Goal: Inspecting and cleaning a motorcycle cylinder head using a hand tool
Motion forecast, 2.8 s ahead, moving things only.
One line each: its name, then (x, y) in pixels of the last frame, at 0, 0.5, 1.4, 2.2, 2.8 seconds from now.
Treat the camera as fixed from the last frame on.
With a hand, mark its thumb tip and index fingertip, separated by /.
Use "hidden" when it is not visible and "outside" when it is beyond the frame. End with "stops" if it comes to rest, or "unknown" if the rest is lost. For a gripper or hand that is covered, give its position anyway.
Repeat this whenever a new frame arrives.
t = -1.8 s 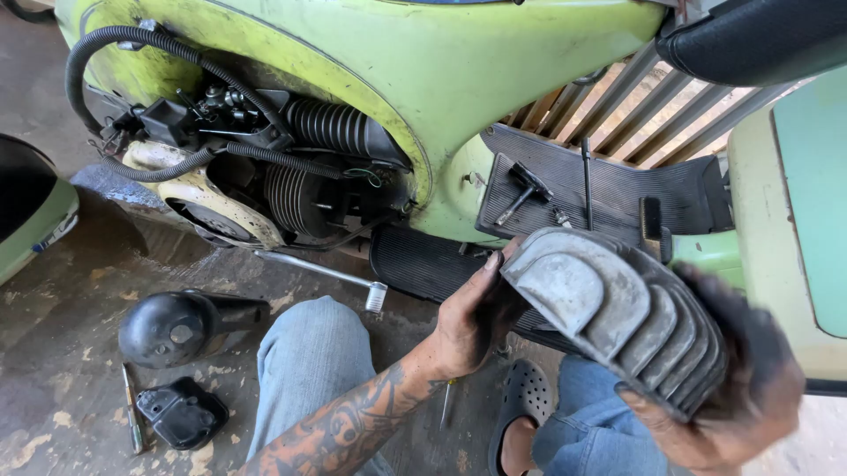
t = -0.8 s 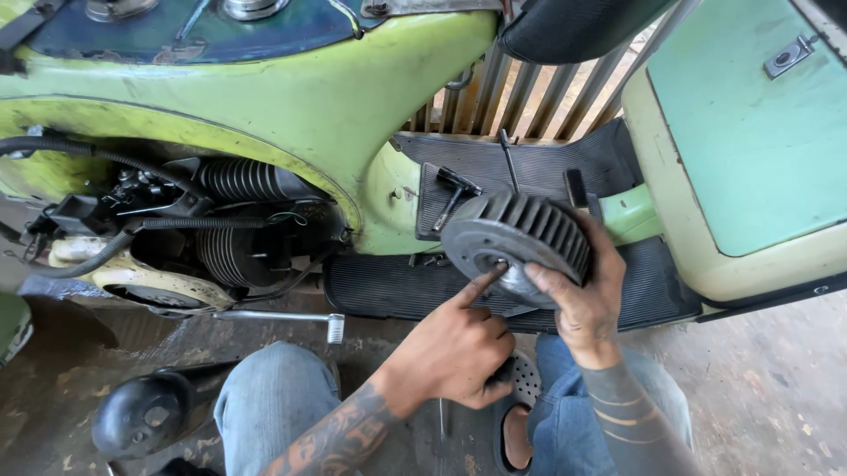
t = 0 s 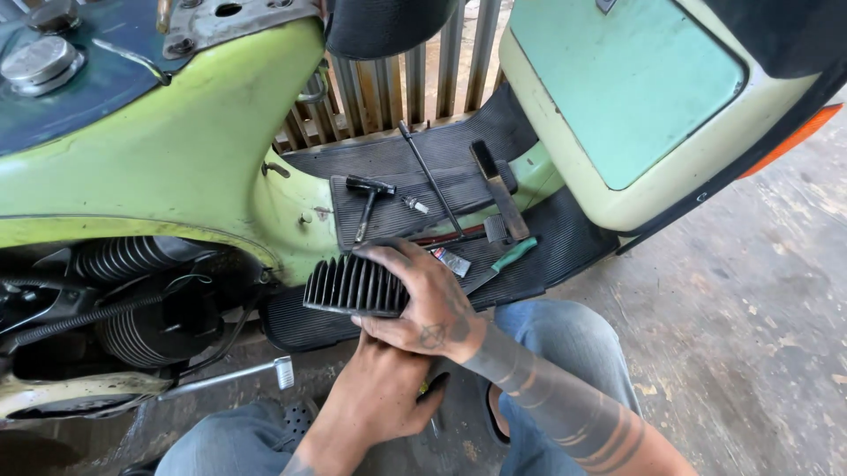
finned metal cylinder head: (357, 287) (393, 252) (363, 307) (364, 308) (376, 303)
left hand: (436, 387)/(431, 354) (415, 406)/(401, 381) (441, 419)/(442, 382) (449, 413)/(438, 371) (444, 420)/(424, 374)
right hand: (364, 319)/(359, 250) (400, 285)/(405, 216) (362, 346)/(351, 271) (361, 353)/(348, 277) (373, 341)/(368, 265)

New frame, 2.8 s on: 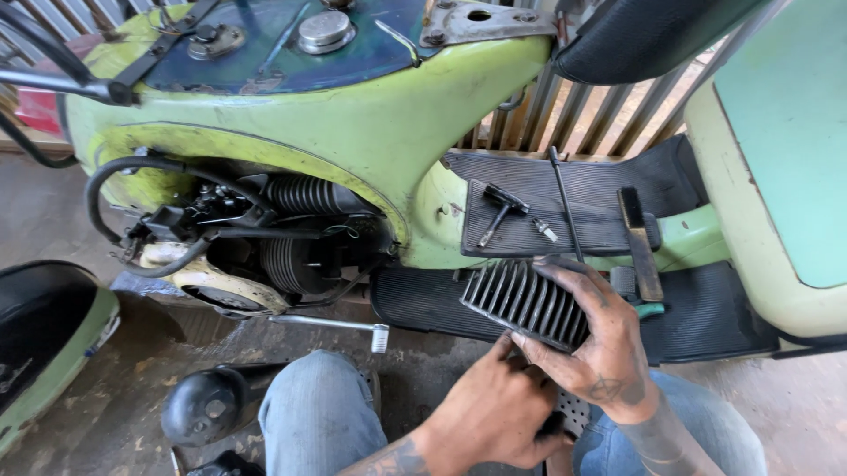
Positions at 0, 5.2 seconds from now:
finned metal cylinder head: (527, 305) (743, 343)
left hand: (562, 440)/(545, 389) (626, 263)/(662, 224)

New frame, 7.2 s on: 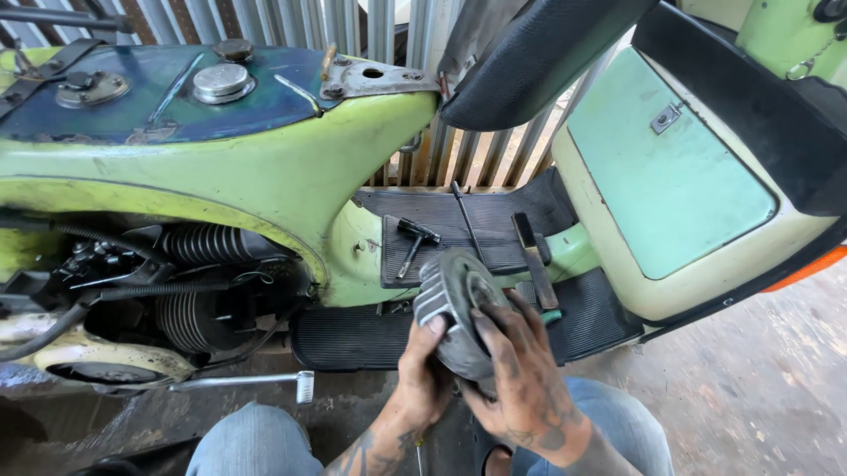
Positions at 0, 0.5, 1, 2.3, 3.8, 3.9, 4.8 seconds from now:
finned metal cylinder head: (461, 317) (440, 336) (444, 347) (445, 349) (430, 333) (437, 342) (443, 360)
left hand: (436, 328)/(451, 291) (351, 325)/(413, 302) (359, 330)/(412, 313) (378, 329)/(430, 311) (362, 335)/(414, 302) (369, 341)/(421, 311) (364, 326)/(431, 319)
right hand: (459, 381)/(474, 315) (531, 365)/(542, 321) (503, 411)/(493, 364) (464, 456)/(436, 357) (477, 427)/(450, 342) (477, 423)/(447, 340) (477, 446)/(444, 368)

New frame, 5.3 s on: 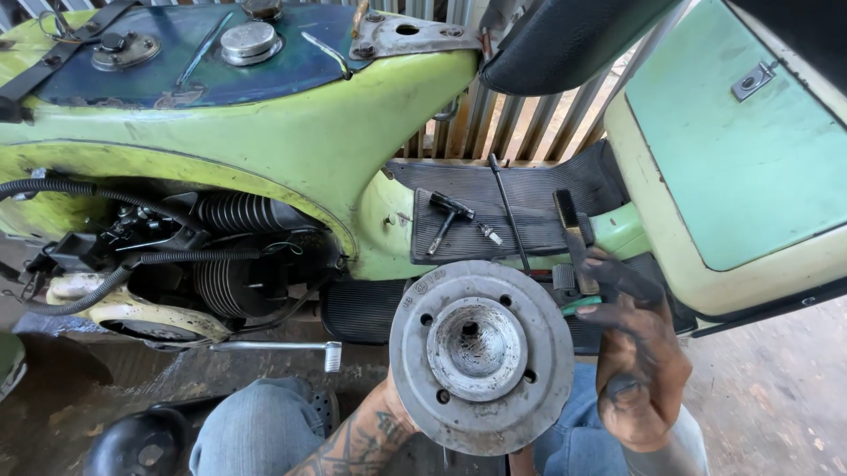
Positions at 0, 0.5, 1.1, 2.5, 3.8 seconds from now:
finned metal cylinder head: (479, 354) (491, 366) (498, 374) (486, 365) (460, 345)
left hand: (393, 324)/(463, 330) (415, 327)/(485, 345) (420, 303)/(497, 338) (415, 327)/(481, 314) (388, 310)/(440, 298)
right hand: (618, 378)/(576, 321) (567, 431)/(507, 336) (559, 457)/(492, 353) (541, 458)/(501, 384) (499, 440)/(478, 368)

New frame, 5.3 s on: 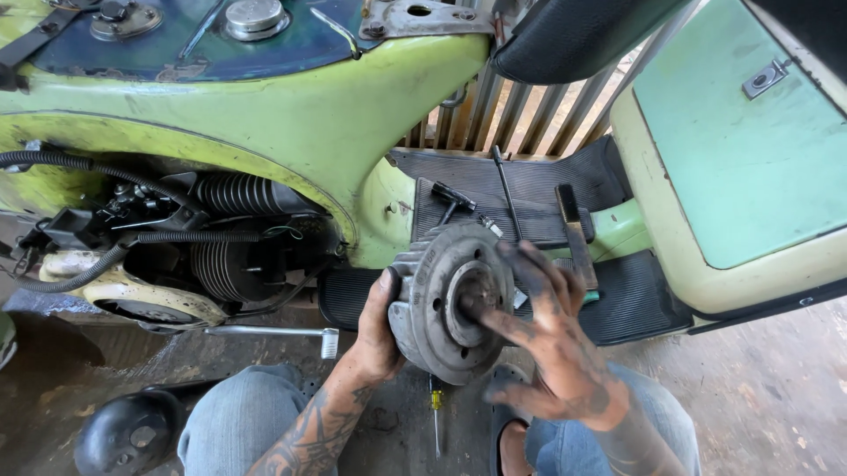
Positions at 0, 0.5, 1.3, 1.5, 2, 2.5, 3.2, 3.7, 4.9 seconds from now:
finned metal cylinder head: (450, 304) (451, 303) (441, 299) (451, 311) (467, 323) (455, 323) (446, 315) (449, 316) (439, 313)
left hand: (388, 275)/(440, 259) (379, 272)/(433, 257) (362, 263)/(429, 254) (377, 269)/(439, 263) (390, 276)/(448, 274) (382, 277)/(441, 275) (367, 269)/(439, 268) (382, 276)/(440, 269) (384, 276)/(438, 271)
right hand: (489, 395)/(467, 307) (506, 392)/(468, 315) (502, 433)/(454, 329) (476, 445)/(439, 342) (490, 389)/(477, 285) (483, 446)/(451, 324) (522, 380)/(488, 295) (467, 440)/(444, 313) (456, 382)/(446, 314)

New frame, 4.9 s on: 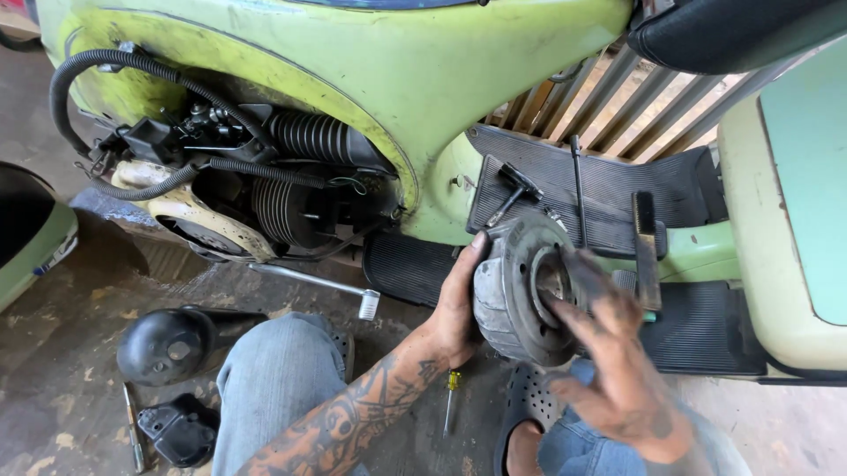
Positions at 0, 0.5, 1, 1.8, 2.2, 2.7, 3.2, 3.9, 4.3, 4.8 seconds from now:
finned metal cylinder head: (527, 291) (527, 285) (539, 301) (543, 293) (541, 298) (522, 284) (446, 279) (445, 280) (463, 287) (476, 307)
green-handled knife: (647, 317) (647, 317) (647, 317) (647, 317) (647, 317) (647, 317) (647, 317) (647, 317) (578, 294) (532, 317)
left hand: (477, 239)/(529, 245) (467, 235)/(530, 243) (482, 242)/(537, 249) (474, 233)/(535, 243) (484, 227)/(543, 262) (491, 238)/(500, 248) (429, 260)/(407, 261) (431, 265)/(400, 267) (462, 266)/(434, 260) (472, 285)/(456, 272)
right hand: (554, 371)/(545, 294) (585, 367)/(566, 314) (594, 387)/(555, 321) (617, 360)/(628, 280) (594, 300)/(604, 262) (546, 280)/(564, 262) (544, 333)/(546, 319) (586, 330)/(586, 320) (571, 323)/(568, 311) (535, 357)/(531, 339)

